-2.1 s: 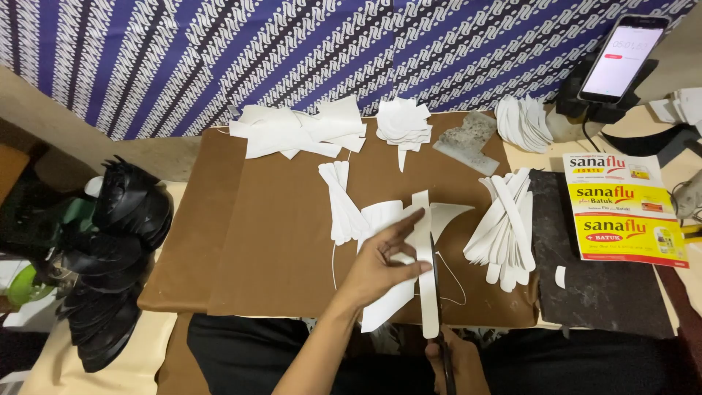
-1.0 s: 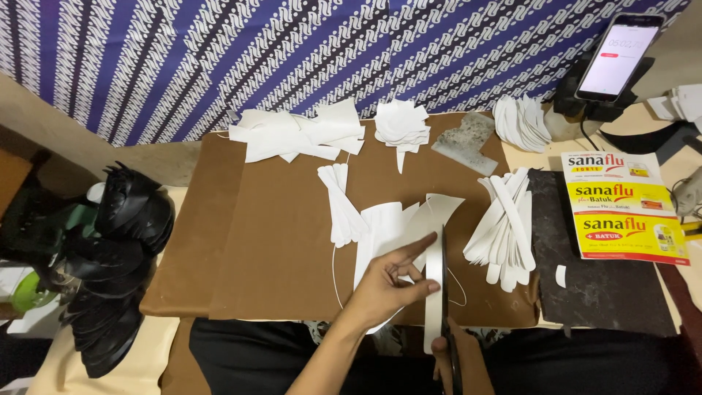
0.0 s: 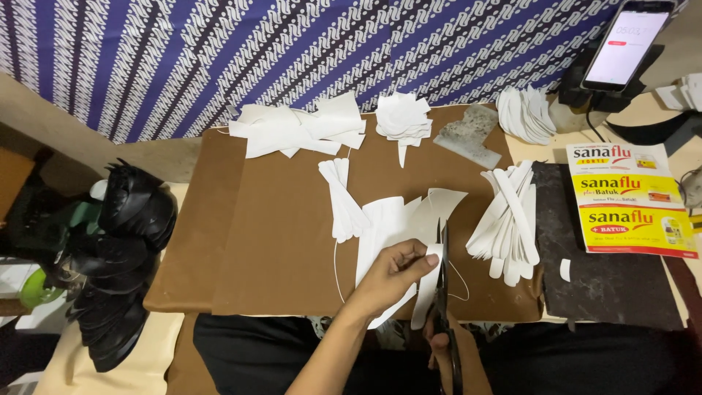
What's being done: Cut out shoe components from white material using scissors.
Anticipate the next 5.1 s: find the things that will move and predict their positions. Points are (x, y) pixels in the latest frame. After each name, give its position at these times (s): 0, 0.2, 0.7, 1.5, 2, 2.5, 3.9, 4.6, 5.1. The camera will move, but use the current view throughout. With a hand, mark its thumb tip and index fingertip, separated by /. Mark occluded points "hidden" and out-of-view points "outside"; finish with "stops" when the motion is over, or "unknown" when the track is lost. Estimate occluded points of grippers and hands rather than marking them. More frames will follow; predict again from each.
black scissors: (442, 298) (441, 300) (439, 303) (438, 302) (470, 302) (474, 310) (505, 254) (435, 305) (438, 302)
narrow white strip: (426, 285) (420, 278) (419, 257) (404, 258) (358, 250) (345, 201) hidden hidden hidden
white sheet of material: (430, 217) (430, 217) (430, 217) (430, 217) (430, 217) (417, 229) (436, 255) (435, 232) (439, 238)
left hand: (435, 257)/(427, 267) (429, 251)/(425, 262) (424, 251)/(420, 263) (424, 268)/(415, 271) (359, 221)/(371, 214) (407, 221)/(398, 218) (428, 268)/(433, 245) (422, 256)/(421, 222) (427, 260)/(425, 228)
right hand: (446, 337)/(425, 334) (429, 332)/(424, 325) (443, 344)/(433, 351) (457, 341)/(433, 358) (459, 313)/(453, 322) (467, 327)/(466, 339) (465, 260)/(475, 256) (430, 326)/(418, 330) (429, 324)/(429, 345)

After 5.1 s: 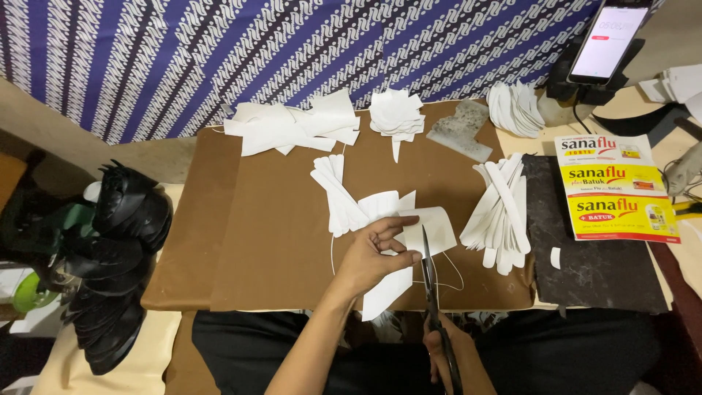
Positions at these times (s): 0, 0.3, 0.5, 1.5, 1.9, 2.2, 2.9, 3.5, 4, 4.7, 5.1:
narrow white strip: hidden hidden hidden hidden hidden hidden (419, 265) (421, 268) (423, 270) (424, 276) (420, 279)
white sheet of material: (428, 233) (428, 232) (428, 232) (431, 242) (430, 241) (428, 237) (433, 233) (431, 216) (438, 232) (441, 233) (437, 228)
left hand: (420, 257)/(417, 225) (420, 258)/(416, 227) (421, 258)/(418, 226) (421, 266)/(419, 223) (421, 266)/(419, 221) (418, 262)/(413, 213) (423, 266)/(420, 221) (423, 257)/(417, 212) (425, 264)/(420, 219) (425, 264)/(418, 217) (424, 265)/(413, 209)
right hand: (424, 320)/(424, 342) (427, 322)/(424, 342) (425, 321)/(421, 342) (428, 322)/(423, 343) (419, 316)/(426, 345) (421, 328)/(420, 344) (427, 320)/(424, 347) (425, 326)/(427, 352) (426, 316)/(417, 331) (430, 328)/(426, 313) (425, 323)/(420, 321)

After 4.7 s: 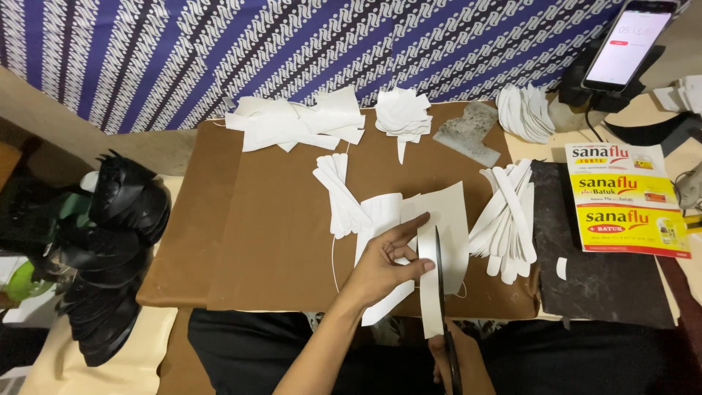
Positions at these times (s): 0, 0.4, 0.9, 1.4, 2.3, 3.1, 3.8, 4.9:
narrow white strip: (430, 276) (426, 280) (431, 281) (426, 284) (432, 285) (419, 254) (411, 242) (418, 256)
white sheet of material: (451, 234) (447, 228) (459, 244) (458, 234) (477, 255) (456, 281) hidden hidden
left hand: (432, 265)/(426, 217) (432, 266)/(421, 208) (436, 272)/(428, 222) (432, 269)/(429, 222) (451, 259)/(428, 276) (429, 252)/(425, 261) (424, 245)/(421, 240) (431, 249)/(425, 226)
right hand: (434, 328)/(428, 312) (428, 324)/(423, 321) (438, 323)/(427, 316) (433, 319)/(423, 324) (451, 334)/(427, 338) (462, 341)/(437, 360) (460, 341)/(440, 372) (442, 335)/(421, 339)

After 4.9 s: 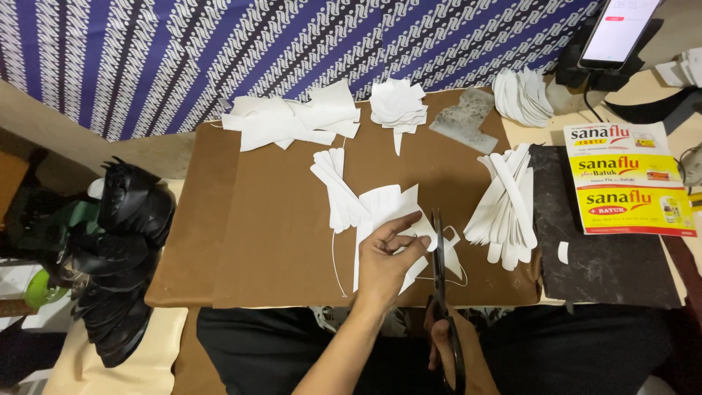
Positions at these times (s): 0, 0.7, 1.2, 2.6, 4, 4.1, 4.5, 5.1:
black scissors: (441, 294) (442, 302) (442, 304) (444, 305) (449, 313) (449, 317) (452, 313) (452, 307)
narrow white strip: (415, 247) (421, 222) (423, 219) (428, 234) (433, 244) (432, 243) (438, 263) (439, 268)
left hand: (427, 239)/(421, 216) (426, 242)/(426, 212) (427, 244)/(423, 203) (433, 257)/(431, 208) (438, 260)/(433, 204) (436, 254)/(430, 199) (440, 263)/(439, 214) (443, 258)/(436, 207)
right hand: (442, 324)/(423, 329) (430, 315)/(433, 339) (434, 325)/(436, 345) (439, 328)/(436, 339) (447, 339)/(438, 344) (450, 345)/(437, 346) (442, 324)/(436, 332) (446, 325)/(433, 328)

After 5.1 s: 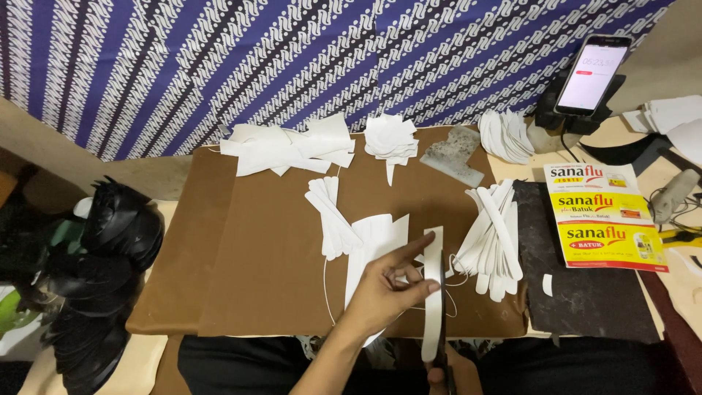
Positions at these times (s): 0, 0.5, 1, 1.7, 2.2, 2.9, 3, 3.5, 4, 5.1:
black scissors: (443, 335) (444, 332) (445, 328) (441, 328) (440, 326) (438, 326) (437, 326) (438, 328) (465, 335) (492, 289)
narrow white strip: (432, 294) (434, 299) (438, 305) (433, 314) (427, 292) (422, 278) (423, 281) (412, 274) (360, 274) (329, 227)
left hand: (436, 284)/(430, 234) (437, 288)/(429, 235) (441, 303)/(439, 249) (438, 280)/(421, 293) (432, 277)/(427, 286) (429, 277)/(426, 287) (431, 282)/(430, 291) (420, 285)/(416, 289) (361, 247)/(366, 238) (404, 305)/(415, 299)
right hand: (438, 354)/(425, 356) (427, 356)/(424, 347) (432, 350)/(429, 323) (421, 355)/(424, 326) (428, 357)/(419, 356) (434, 362)/(422, 370) (435, 359)/(419, 363) (454, 367)/(434, 382) (453, 343)/(450, 349) (447, 323)/(472, 311)

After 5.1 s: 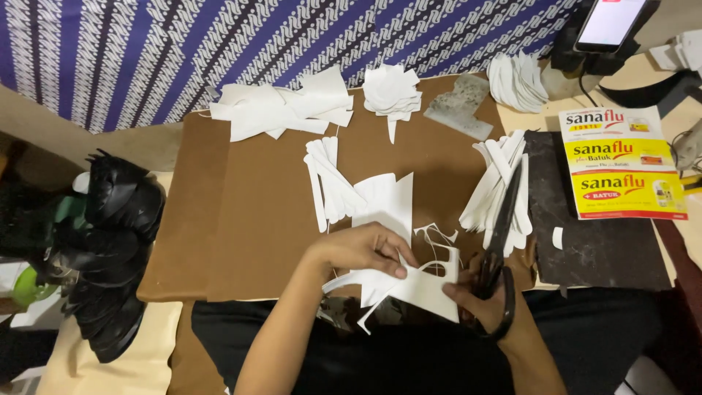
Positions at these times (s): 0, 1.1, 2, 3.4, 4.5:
black scissors: (496, 250) (434, 302) (481, 277) (428, 306) (430, 298)
white sheet of material: (426, 285) (394, 232) (384, 219) (407, 214) (418, 230)
left hand: (404, 271)/(415, 264) (407, 235)/(404, 211) (389, 241)/(383, 239) (407, 242)/(403, 206) (418, 258)/(411, 222)
right hand: (449, 286)/(474, 273) (430, 337)/(419, 330) (439, 306)/(458, 285) (419, 331)/(414, 332) (437, 340)/(417, 330)

